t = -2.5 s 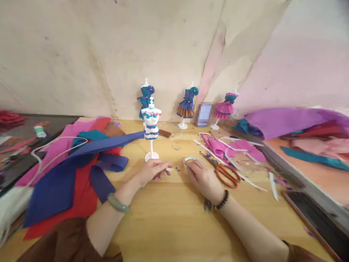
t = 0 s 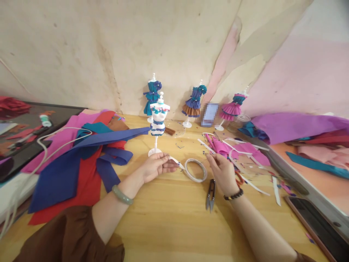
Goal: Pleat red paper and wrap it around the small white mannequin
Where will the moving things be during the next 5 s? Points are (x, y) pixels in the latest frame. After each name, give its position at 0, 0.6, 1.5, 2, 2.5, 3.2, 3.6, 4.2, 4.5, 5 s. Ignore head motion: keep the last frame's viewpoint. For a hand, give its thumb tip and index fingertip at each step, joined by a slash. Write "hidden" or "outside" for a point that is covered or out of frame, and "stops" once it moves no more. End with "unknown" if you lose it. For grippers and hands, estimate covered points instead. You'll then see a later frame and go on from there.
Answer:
roll of thin white tape: (196, 170) (194, 168) (194, 170) (191, 170) (190, 170) (191, 172) (189, 174) (184, 173) (183, 173) (187, 175)
left hand: (172, 157)/(170, 159) (174, 161)/(172, 163) (173, 158)/(169, 160) (173, 164)/(172, 167) (174, 159)/(173, 162) (186, 163)/(183, 165) (181, 160)/(179, 162) (161, 161)/(159, 164) (159, 163)/(159, 167) (153, 157)/(154, 150)
right hand: (208, 155)/(209, 163) (185, 170)/(181, 169) (190, 166)/(189, 159) (189, 165)/(182, 159) (186, 173)/(182, 174) (181, 176)/(178, 176) (176, 182)/(173, 182) (196, 162)/(193, 147) (183, 165)/(175, 157) (192, 164)/(183, 160)

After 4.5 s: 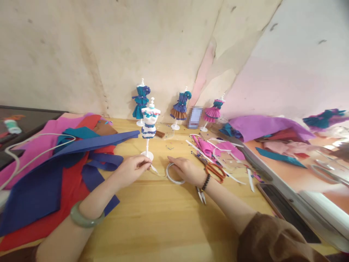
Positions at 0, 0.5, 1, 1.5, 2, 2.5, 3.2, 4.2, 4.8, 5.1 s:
roll of thin white tape: (176, 173) (179, 175) (172, 180) (167, 181) hidden hidden (173, 177) (180, 176) (175, 167) (175, 168)
left hand: (152, 165)/(152, 169) (146, 161)/(147, 153) (139, 159)/(147, 158) (141, 161)/(147, 159) (144, 160)/(145, 152) (144, 163)/(146, 164) (144, 159)/(141, 169) (153, 170)/(152, 173) (135, 155)/(134, 162) (136, 163)/(135, 162)
right hand: (175, 166)/(167, 159) (183, 164)/(174, 161) (170, 194)/(166, 189) (152, 166)/(152, 163) (162, 161)/(162, 165) (161, 163)/(160, 162) (161, 164)/(160, 154) (159, 169)/(153, 160) (159, 172)/(154, 163) (162, 175)/(155, 170)

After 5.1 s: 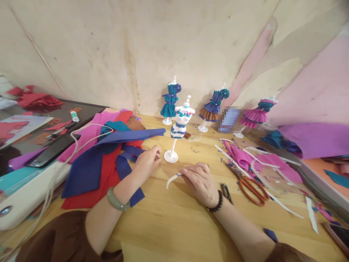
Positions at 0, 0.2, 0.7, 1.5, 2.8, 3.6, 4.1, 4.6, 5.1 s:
roll of thin white tape: (203, 173) (202, 173) (200, 173) (196, 173) (193, 171) (197, 172) (196, 169) (202, 172) (200, 172)
left hand: (160, 159)/(160, 158) (161, 156)/(159, 159) (165, 152)/(162, 164) (175, 145)/(172, 131) (187, 161)/(178, 171) (198, 163)/(197, 165) (201, 157)/(190, 167) (189, 146)/(193, 168) (193, 163)/(190, 163)
right hand: (186, 177)/(182, 170) (187, 178)/(182, 172) (187, 172)/(180, 168) (198, 162)/(190, 161) (196, 168)/(193, 161) (199, 153)/(195, 149) (197, 158)/(191, 157) (199, 157)/(193, 156) (199, 155)/(194, 154)

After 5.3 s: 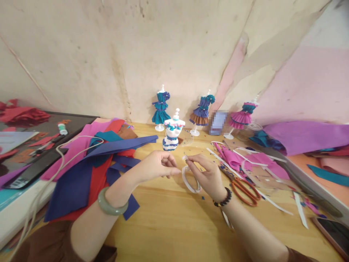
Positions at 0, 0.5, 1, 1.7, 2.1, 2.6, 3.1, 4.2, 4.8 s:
left hand: (182, 172)/(175, 169) (167, 155)/(160, 143) (174, 156)/(170, 144) (174, 154)/(171, 148) (173, 154)/(172, 147) (174, 157)/(172, 148) (174, 153)/(173, 148) (172, 151)/(170, 152) (170, 153)/(171, 155)
right hand: (189, 162)/(185, 162) (183, 159)/(185, 164) (176, 154)/(179, 158) (174, 153)/(177, 156) (174, 152)/(178, 156) (174, 152)/(178, 156) (174, 152)/(179, 156) (177, 153)/(174, 153) (177, 156)/(176, 157)

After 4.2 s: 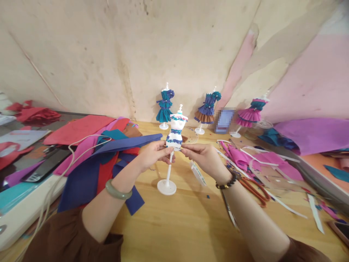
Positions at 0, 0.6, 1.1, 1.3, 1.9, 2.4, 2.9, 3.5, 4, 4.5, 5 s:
small white mannequin with blue bands: (176, 135) (177, 136) (179, 138) (180, 141) (183, 141) (189, 135) (186, 135) (189, 136) (188, 137) stops
left hand: (176, 149)/(175, 150) (175, 150)/(176, 153) (174, 152)/(176, 156) (174, 154)/(176, 160) (177, 153)/(176, 156) (181, 152)/(181, 152) (176, 151)/(178, 154) (164, 142)/(161, 147) (178, 154)/(178, 141) (173, 150)/(177, 142) (172, 150)/(177, 142)
right hand: (182, 151)/(178, 150) (181, 153)/(180, 155) (181, 155)/(183, 157) (182, 158)/(183, 155) (180, 158)/(175, 154) (181, 147)/(182, 146) (180, 149)/(180, 148) (184, 146)/(182, 146) (181, 148)/(179, 148) (178, 151)/(178, 150) (180, 152)/(177, 147)

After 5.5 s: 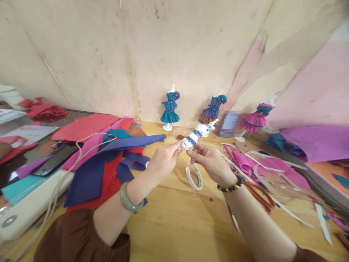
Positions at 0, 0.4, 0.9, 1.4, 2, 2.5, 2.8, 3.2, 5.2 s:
left hand: (178, 150)/(185, 142) (178, 151)/(186, 142) (186, 152)/(182, 147) (183, 147)/(180, 147) (184, 147)/(181, 147) (188, 152)/(181, 149) (183, 150)/(179, 152) (184, 149)/(181, 153) unknown
right hand: (186, 151)/(185, 150) (186, 153)/(189, 152) (182, 154)/(183, 148) (184, 155)/(182, 148) (184, 153)/(186, 151) (184, 156)/(185, 153) (184, 155)/(186, 151) (184, 155)/(187, 152) (182, 158)/(180, 150)

